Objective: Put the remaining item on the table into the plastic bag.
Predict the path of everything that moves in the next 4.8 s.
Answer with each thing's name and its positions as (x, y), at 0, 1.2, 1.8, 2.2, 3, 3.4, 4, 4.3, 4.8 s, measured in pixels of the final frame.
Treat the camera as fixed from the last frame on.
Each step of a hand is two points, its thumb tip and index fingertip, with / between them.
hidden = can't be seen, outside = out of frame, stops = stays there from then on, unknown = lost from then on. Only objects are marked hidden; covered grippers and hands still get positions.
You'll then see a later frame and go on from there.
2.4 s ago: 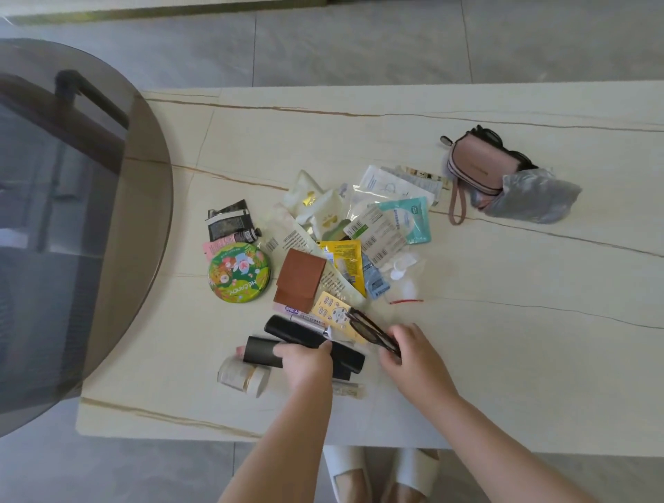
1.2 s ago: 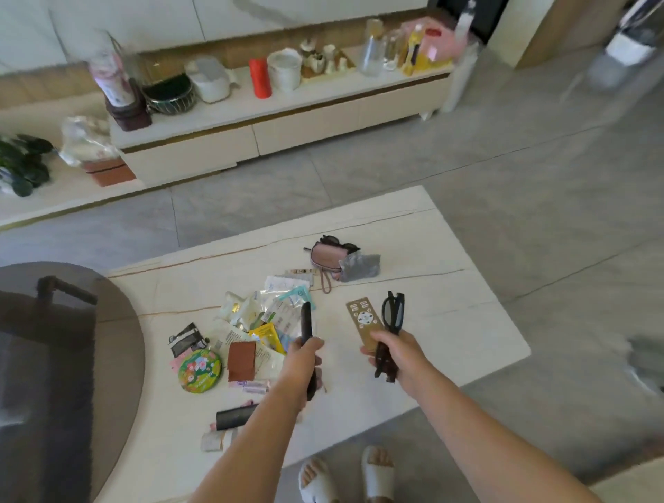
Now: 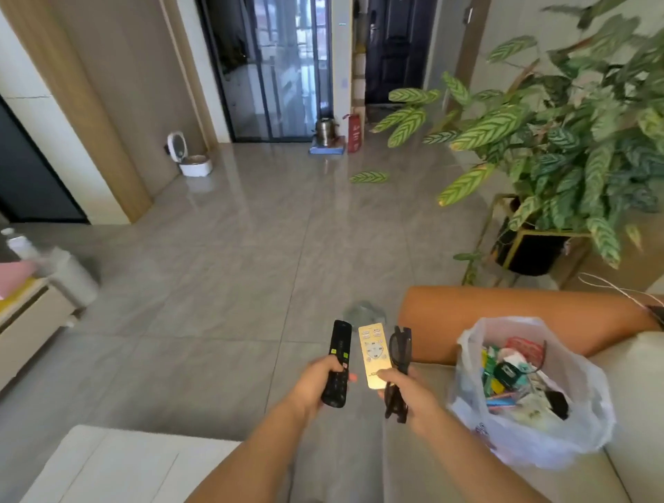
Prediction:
black remote with colored buttons: (337, 362) (518, 364) (532, 361) (523, 362) stops
small gold remote: (375, 355) (544, 373) hidden hidden hidden hidden hidden hidden hidden
black-framed glasses: (398, 371) (552, 392) (540, 379) stops
left hand: (340, 369)/(346, 366) (521, 378)/(515, 370) (513, 374)/(514, 366) (540, 390)/(538, 396) outside outside outside outside outside
right hand: (374, 375)/(382, 368) (525, 374)/(529, 384) (539, 390)/(553, 403) (539, 405)/(552, 421) outside outside outside outside outside

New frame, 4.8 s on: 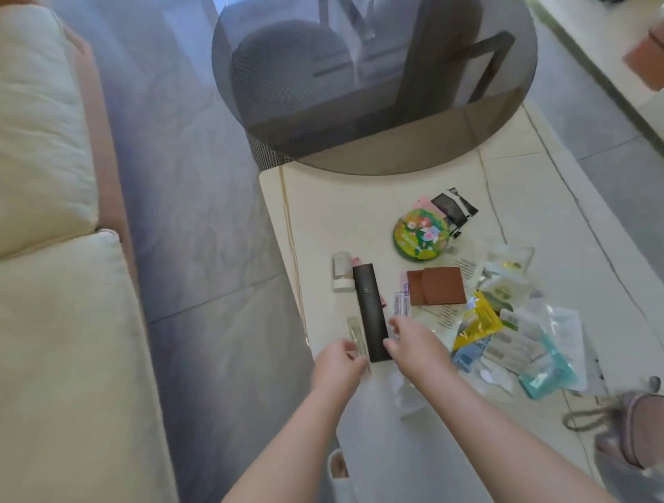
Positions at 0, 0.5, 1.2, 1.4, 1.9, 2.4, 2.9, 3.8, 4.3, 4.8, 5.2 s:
long black TV remote: (371, 311) (369, 305) (396, 302) (395, 308) (349, 326) outside hidden hidden hidden hidden hidden
small white bottle: (342, 272) (342, 272) (346, 263) (349, 272) (302, 344) outside hidden hidden hidden hidden hidden
slim clear case: (357, 338) (357, 339) (338, 259) (338, 270) (284, 338) outside hidden hidden hidden hidden hidden
left hand: (366, 355)/(355, 346) (357, 338)/(349, 340) (361, 264)/(329, 261) (362, 275)/(339, 280) (316, 341)/(303, 339) outside unknown
right hand: (385, 335)/(388, 320) (361, 314)/(382, 295) (384, 306)/(391, 297) (388, 313)/(387, 300) (339, 333)/(344, 311) outside unknown

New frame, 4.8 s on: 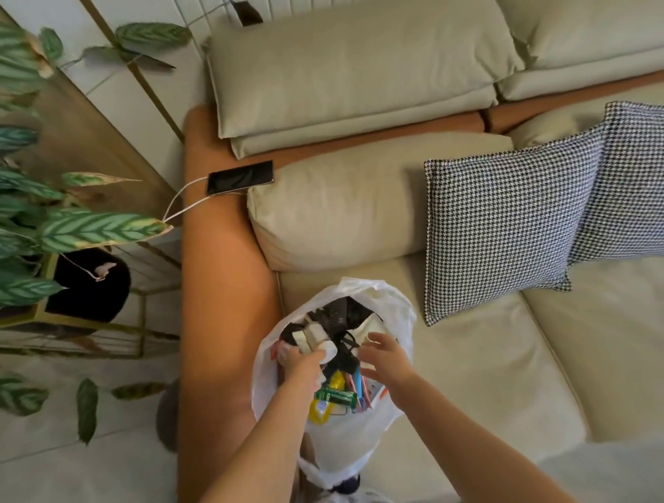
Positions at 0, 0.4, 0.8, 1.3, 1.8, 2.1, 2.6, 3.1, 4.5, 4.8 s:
left hand: (325, 351)/(293, 340) (380, 375)/(380, 374) (626, 486)/(606, 462) outside outside outside outside outside outside outside
right hand: (359, 352)/(366, 336) (430, 398)/(427, 374) outside outside outside outside outside outside outside outside

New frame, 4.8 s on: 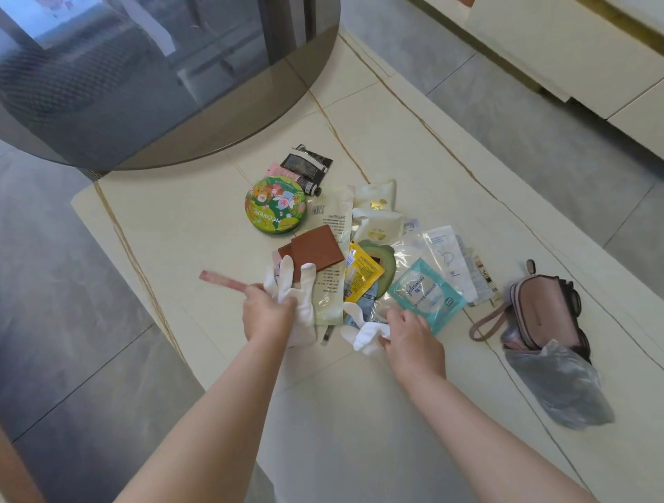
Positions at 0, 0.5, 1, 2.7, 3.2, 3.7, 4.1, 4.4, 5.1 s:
white glove: (295, 303) (288, 301) (217, 415) hidden hidden hidden hidden hidden hidden
white glove with red cuff: (367, 332) (367, 340) (310, 412) hidden hidden hidden hidden hidden hidden
left hand: (289, 297)/(266, 291) (278, 307)/(280, 308) (175, 452)/(181, 418) unknown
right hand: (382, 329)/(384, 312) (384, 338)/(387, 328) (310, 420)/(308, 381) unknown

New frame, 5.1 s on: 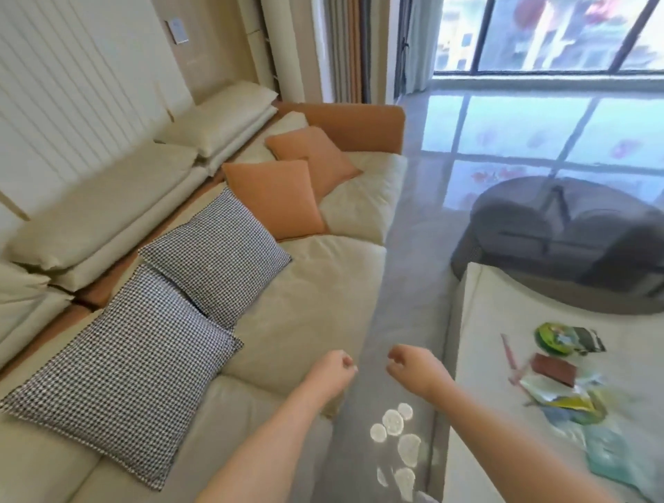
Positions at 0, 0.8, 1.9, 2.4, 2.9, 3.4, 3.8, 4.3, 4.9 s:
round green floral tin: (556, 338) (556, 338) (556, 338) (555, 344) (594, 330) outside outside outside outside
brown leather wallet: (553, 369) (553, 369) (553, 369) (548, 369) (595, 378) outside outside outside outside
left hand: (354, 366)/(350, 365) (488, 302)/(486, 306) (546, 327)/(544, 320) (563, 347)/(547, 332) (605, 333)/(589, 324) outside outside outside outside
right hand: (387, 364)/(387, 353) (541, 329)/(536, 336) (563, 364)/(569, 367) (557, 365)/(577, 379) (601, 368)/(609, 386) outside outside outside outside

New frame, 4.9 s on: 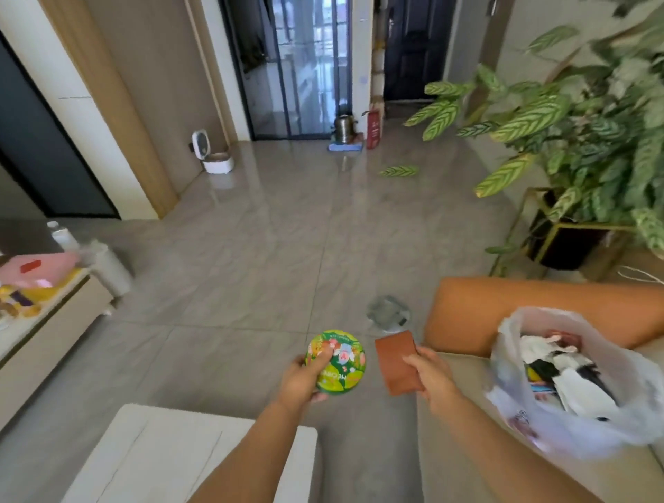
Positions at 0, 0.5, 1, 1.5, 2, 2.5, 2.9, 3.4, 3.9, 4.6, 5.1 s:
round green floral tin: (336, 361) (439, 337) (548, 351) (537, 347) (538, 342) (534, 352) (534, 352) hidden hidden hidden hidden
brown leather wallet: (399, 363) (515, 369) (598, 388) (589, 355) (584, 354) (584, 354) hidden hidden hidden hidden hidden
left hand: (333, 347)/(324, 358) (444, 318)/(434, 325) (556, 330)/(534, 334) (537, 334)/(525, 341) (558, 350)/(547, 349) (463, 386)/(460, 386) (301, 493)/(302, 493) outside outside outside outside
right hand: (400, 357)/(404, 348) (521, 372)/(524, 363) (613, 395)/(607, 387) (601, 367)/(596, 361) (581, 366)/(582, 365) (479, 382)/(474, 380) (324, 469)/(324, 461) outside outside outside outside

